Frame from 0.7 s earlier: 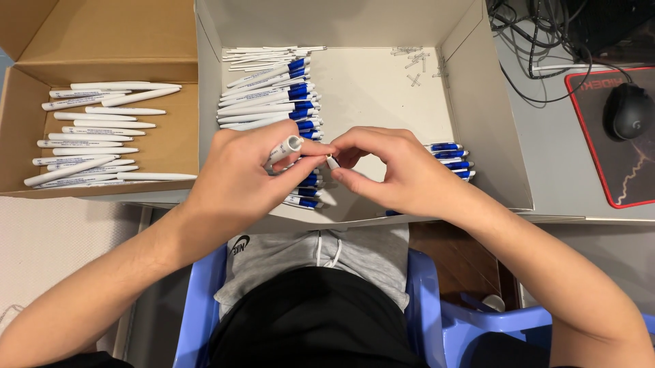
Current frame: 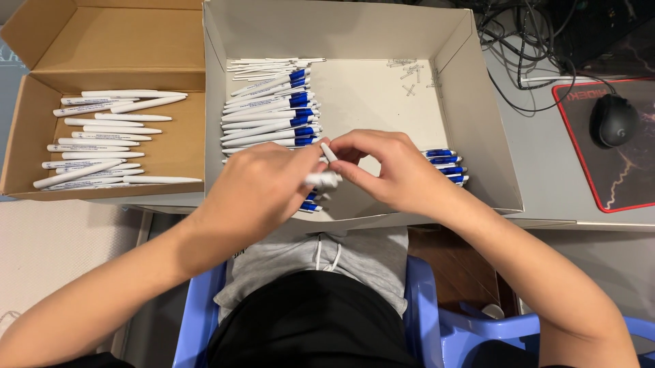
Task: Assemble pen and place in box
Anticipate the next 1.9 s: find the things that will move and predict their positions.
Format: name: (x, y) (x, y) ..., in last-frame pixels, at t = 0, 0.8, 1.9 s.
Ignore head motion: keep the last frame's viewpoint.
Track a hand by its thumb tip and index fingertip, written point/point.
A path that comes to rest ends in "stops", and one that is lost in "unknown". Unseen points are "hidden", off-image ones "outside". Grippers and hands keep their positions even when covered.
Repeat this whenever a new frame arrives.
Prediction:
white pen barrel: (320, 179) (311, 153) (324, 162)
blue pen top with clip: hidden (364, 144) (360, 159)
right hand: (334, 166)/(324, 155) (361, 153)/(358, 135) (357, 166)/(350, 159)

